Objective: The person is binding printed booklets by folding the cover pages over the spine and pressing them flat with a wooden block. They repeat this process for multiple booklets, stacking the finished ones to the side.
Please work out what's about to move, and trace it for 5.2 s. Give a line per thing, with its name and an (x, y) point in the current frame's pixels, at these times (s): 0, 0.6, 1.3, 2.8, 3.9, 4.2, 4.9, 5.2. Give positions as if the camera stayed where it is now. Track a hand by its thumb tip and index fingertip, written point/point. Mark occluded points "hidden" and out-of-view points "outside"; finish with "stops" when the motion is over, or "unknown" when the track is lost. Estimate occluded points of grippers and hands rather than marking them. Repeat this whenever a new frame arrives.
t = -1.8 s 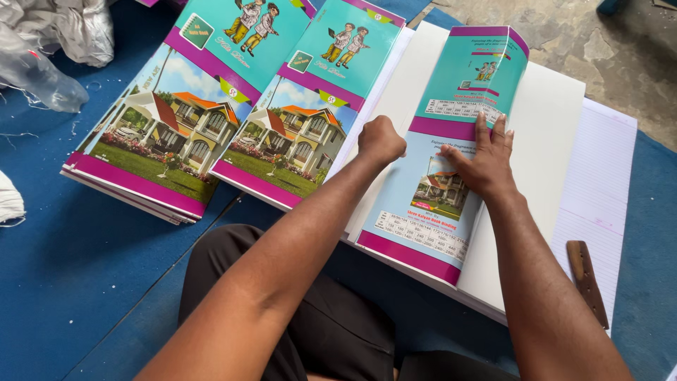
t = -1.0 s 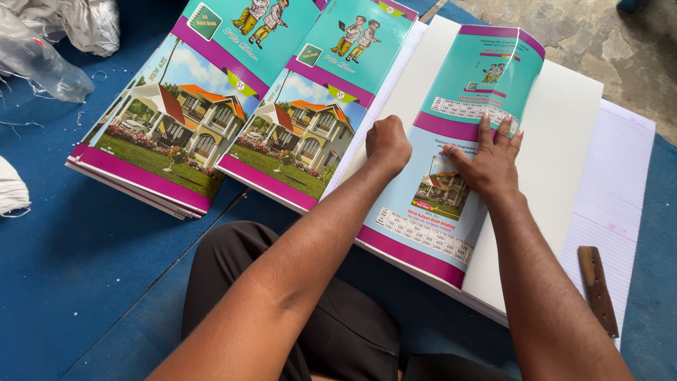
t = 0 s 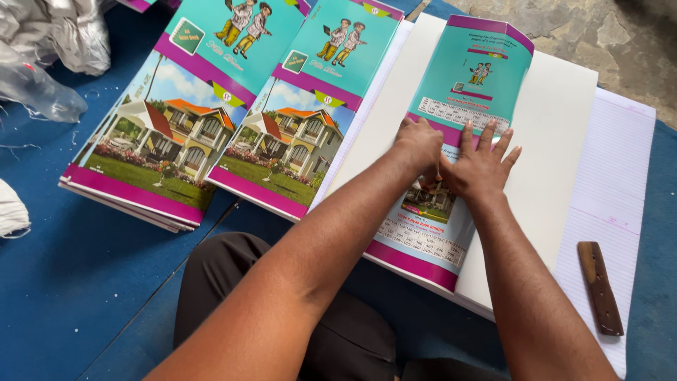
brown wooden block: (600, 288) (600, 288) (600, 288) (502, 194) (520, 110) (525, 94) (537, 65) (538, 57)
left hand: (419, 185)/(425, 145) (423, 184)/(426, 146) (429, 187)/(428, 145) (423, 181)/(450, 132) (423, 181)/(450, 137) (427, 176)/(449, 136) (433, 173)/(447, 138) (435, 172)/(446, 137)
right hand: (434, 150)/(471, 122) (433, 151)/(467, 126) (570, 227)/(594, 208) (495, 199)/(488, 172) (518, 118)/(517, 95) (522, 104)/(522, 82) (534, 74)/(539, 51) (535, 69)/(540, 48)

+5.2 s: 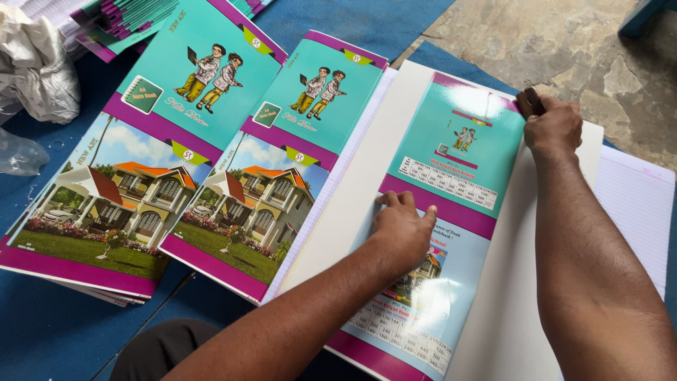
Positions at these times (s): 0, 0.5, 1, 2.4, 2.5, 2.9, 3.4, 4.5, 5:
brown wooden block: (536, 112) (532, 119) (512, 154) (474, 321) (471, 336) (464, 380) outside outside (590, 380)
printed teal and purple cover sheet: (438, 208) (437, 209) (434, 206) (434, 220) (435, 223) (436, 227) (439, 228) (427, 221) (422, 228)
left hand: (418, 248)/(430, 204) (415, 253)/(429, 205) (409, 247)/(430, 202) (406, 244)/(425, 195) (406, 244)/(426, 195) (403, 255)/(425, 198) (407, 249)/(424, 205) (460, 284)/(450, 243) (440, 260)/(439, 259)
right hand: (534, 121)/(540, 98) (529, 126)/(537, 101) (511, 163)/(513, 138) (475, 326)/(460, 295) (471, 341)/(455, 309) outside/(441, 355) outside (609, 380)/(624, 350) (568, 338)/(578, 326)

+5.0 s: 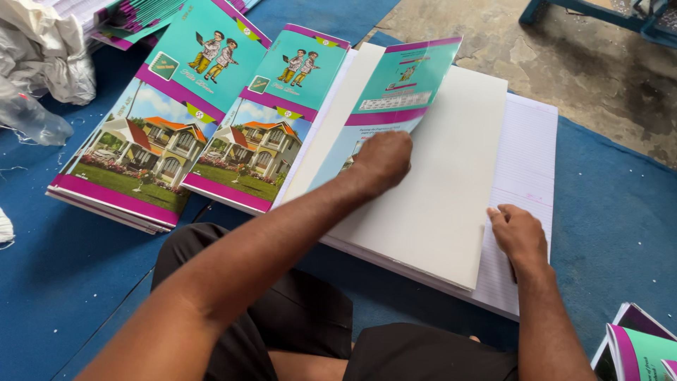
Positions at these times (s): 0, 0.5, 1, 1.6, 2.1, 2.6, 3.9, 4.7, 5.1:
printed teal and purple cover sheet: (381, 125) (328, 114) (296, 95) (271, 101) stops
printed teal and purple cover sheet: (413, 185) (413, 185) (413, 185) (413, 185) (413, 185) (400, 152) (428, 159) (443, 125) (409, 119)
left hand: (397, 155)/(396, 158) (334, 86)/(329, 83) (246, 93)/(250, 85) (220, 113)/(219, 98) (220, 121)/(214, 101) (305, 139)/(298, 126) (342, 163)/(339, 164) (377, 137)/(358, 160) (382, 138)/(377, 147)
right hand: (491, 212)/(500, 209) (468, 217)/(479, 220) (467, 217)/(482, 216) (468, 215)/(484, 208) (458, 205)/(479, 208) (471, 197)/(490, 187) (511, 184)/(517, 160) (411, 165)/(428, 138) (369, 163)/(384, 140)

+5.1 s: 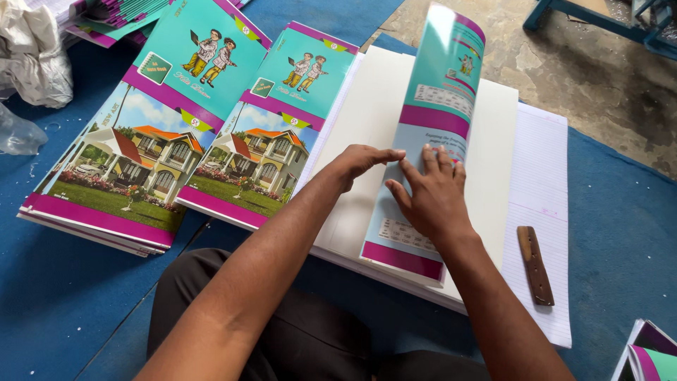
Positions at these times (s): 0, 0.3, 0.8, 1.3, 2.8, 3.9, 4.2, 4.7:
printed teal and purple cover sheet: (432, 138) (424, 133) (423, 138) (419, 142) (419, 151) stops
left hand: (402, 157)/(391, 163) (390, 154)/(379, 155) (380, 160)/(368, 161) (359, 162)/(359, 158) (361, 164)/(364, 162) (400, 198)/(404, 167) stops
right hand: (390, 185)/(404, 159) (409, 164)/(411, 145) (413, 159)/(440, 125) (407, 165)/(435, 133) (401, 174)/(430, 142) (415, 174)/(440, 152) (414, 175)/(438, 153) (427, 175)/(442, 154)

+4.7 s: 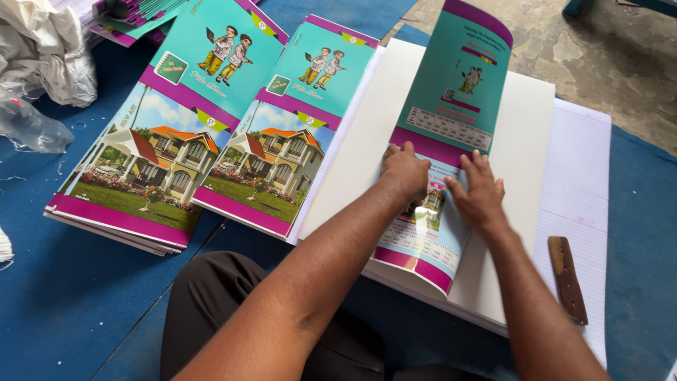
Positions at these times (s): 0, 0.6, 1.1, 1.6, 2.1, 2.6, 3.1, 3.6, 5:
brown wooden block: (568, 280) (568, 280) (573, 256) (483, 213) (488, 176) (489, 135) (498, 105) (512, 85) (496, 132)
right hand: (447, 178)/(464, 156) (551, 248)/(579, 240) (558, 257)/(567, 252) (482, 222)/(470, 193) (489, 187)/(480, 160) (494, 148)/(488, 124) (502, 122)/(501, 98) (510, 100)/(518, 79) (496, 147)/(493, 123)

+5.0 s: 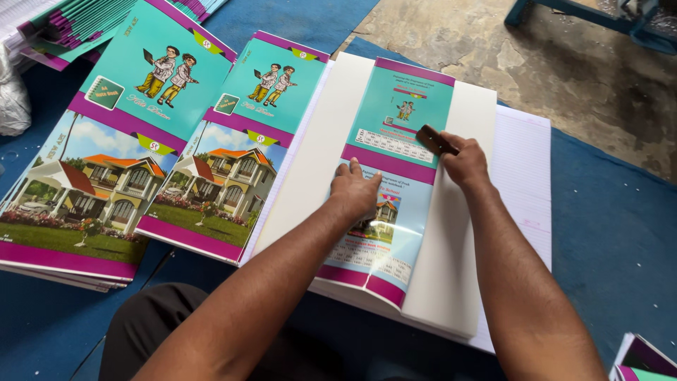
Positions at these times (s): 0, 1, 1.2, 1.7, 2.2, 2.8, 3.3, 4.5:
brown wooden block: (441, 145) (424, 235) (424, 253) (424, 291) (422, 295) (516, 256) (518, 261) (519, 268)
printed teal and purple cover sheet: (388, 167) (388, 168) (388, 169) (389, 172) (388, 170) (389, 171) (386, 168) (311, 139)
left hand: (369, 215)/(381, 172) (377, 214)/(381, 172) (377, 215)/(381, 173) (375, 217)/(380, 175) (372, 212)/(377, 172) (428, 243)/(402, 189) (423, 220)/(402, 195) (287, 128)/(277, 119)
right hand: (448, 157)/(444, 134) (434, 247)/(419, 224) (432, 262)/(415, 240) (438, 298)/(412, 280) (441, 304)/(412, 288) (517, 258)/(526, 236) (503, 255)/(516, 240) (475, 253)/(488, 247)

